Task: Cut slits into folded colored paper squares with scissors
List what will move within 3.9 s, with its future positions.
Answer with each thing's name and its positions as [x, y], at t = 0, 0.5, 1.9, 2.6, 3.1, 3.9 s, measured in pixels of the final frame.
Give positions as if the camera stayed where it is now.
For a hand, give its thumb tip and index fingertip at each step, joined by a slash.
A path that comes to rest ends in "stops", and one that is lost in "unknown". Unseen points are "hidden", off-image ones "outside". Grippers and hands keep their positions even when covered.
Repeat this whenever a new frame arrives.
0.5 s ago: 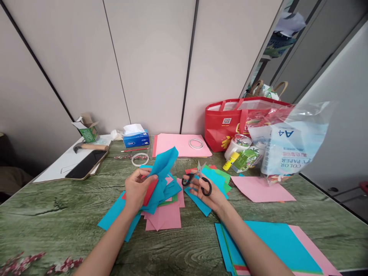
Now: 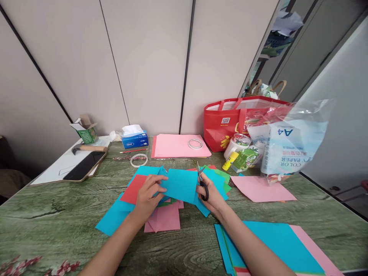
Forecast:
black-handled scissors: [201, 184] [199, 187] [195, 183] [180, 183] [174, 184] [174, 185]
blue paper sheet: [179, 186] [180, 188] [154, 181] [144, 169] [143, 175] [144, 178]
left hand: [165, 190]/[166, 197] [163, 178]/[164, 180] [145, 168]/[149, 162] [140, 152]/[146, 144] [144, 156]/[151, 149] [146, 158]/[152, 150]
right hand: [192, 187]/[194, 175] [194, 187]/[194, 180] [191, 187]/[188, 177] [176, 195]/[169, 186] [169, 193]/[163, 185] [169, 194]/[164, 189]

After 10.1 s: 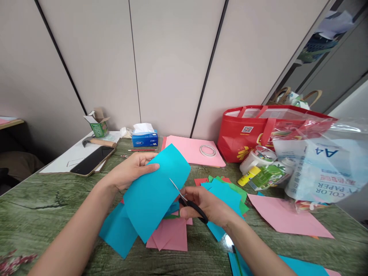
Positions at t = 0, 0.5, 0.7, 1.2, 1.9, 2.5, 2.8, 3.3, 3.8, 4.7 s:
blue paper sheet: [156, 191] [155, 191] [156, 191] [157, 194] [157, 194] [157, 194] [157, 194] [158, 196] [159, 198] [160, 198]
left hand: [161, 166]/[170, 156] [160, 167]/[169, 156] [160, 167]/[170, 156] [163, 169]/[172, 159] [163, 168]/[173, 158] [163, 168]/[173, 158] [163, 169]/[173, 159] [165, 170]/[175, 159] [166, 171]/[177, 161] [167, 172]/[178, 162]

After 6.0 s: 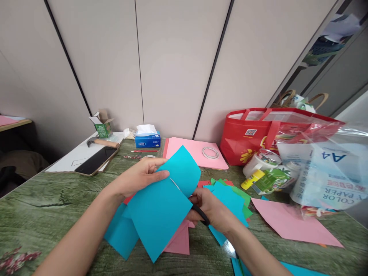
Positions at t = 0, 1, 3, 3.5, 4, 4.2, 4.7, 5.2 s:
black-handled scissors: [193, 205] [198, 191] [228, 189] [228, 204] [220, 202] [220, 202] [197, 212] [189, 218]
blue paper sheet: [163, 202] [165, 169] [209, 230] [187, 208] [190, 195] [191, 185] [164, 169] [171, 174]
left hand: [172, 174]/[182, 167] [161, 152]/[164, 144] [206, 206]/[202, 201] [190, 180]/[185, 184] [188, 188]/[190, 183] [209, 222]/[206, 204] [169, 177]/[170, 176] [174, 181]/[180, 179]
right hand: [180, 223]/[179, 209] [193, 194]/[188, 192] [224, 189]/[217, 186] [228, 191]/[206, 182] [208, 191]/[209, 188] [212, 189]/[217, 189] [185, 223]/[188, 203] [183, 232]/[181, 216]

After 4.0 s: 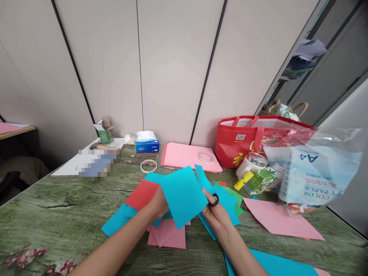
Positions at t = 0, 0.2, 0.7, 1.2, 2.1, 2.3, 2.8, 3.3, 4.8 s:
black-handled scissors: [213, 199] [213, 200] [191, 207] [185, 212] [187, 211] stops
blue paper sheet: [185, 193] [187, 185] [163, 171] [168, 174] [174, 178] [174, 178] [175, 179] stops
left hand: [183, 185]/[186, 182] [201, 214]/[200, 200] [167, 177]/[168, 176] [171, 181]/[177, 179] [178, 184]/[183, 185] [178, 184]/[183, 188] [178, 185]/[183, 187] [177, 185]/[182, 185] [181, 188]/[184, 184]
right hand: [202, 190]/[203, 188] [206, 189]/[210, 188] [181, 216]/[184, 200] [179, 222]/[178, 212] [181, 216]/[176, 207] [181, 216]/[177, 208] [180, 217]/[180, 213] [179, 216]/[182, 213] [179, 216]/[187, 207]

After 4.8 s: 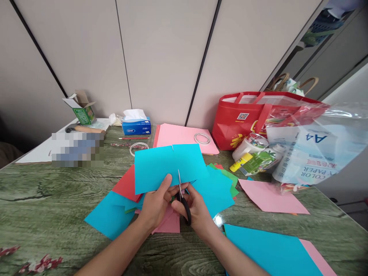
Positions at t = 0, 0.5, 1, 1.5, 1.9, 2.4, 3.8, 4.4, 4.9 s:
black-handled scissors: [182, 198] [182, 198] [182, 197] [183, 196] [183, 196] [183, 195] hidden [207, 175] [194, 181]
blue paper sheet: [168, 167] [168, 167] [167, 169] [167, 170] [167, 170] [156, 169] [179, 180] [181, 176] [181, 176]
small blue paper offcut: hidden hidden hidden hidden hidden [189, 165] hidden [201, 164] [191, 165]
left hand: [174, 175]/[178, 170] [173, 175]/[178, 171] [175, 176]/[177, 168] [176, 178]/[181, 179] [174, 178]/[184, 180] [171, 175]/[178, 169] [183, 193]/[185, 179] [99, 142]/[81, 142] [101, 142]/[81, 137]
right hand: [172, 208]/[181, 194] [170, 205]/[180, 195] [170, 207]/[182, 192] [171, 206]/[181, 191] [170, 203]/[181, 195] [173, 201]/[177, 186] unknown

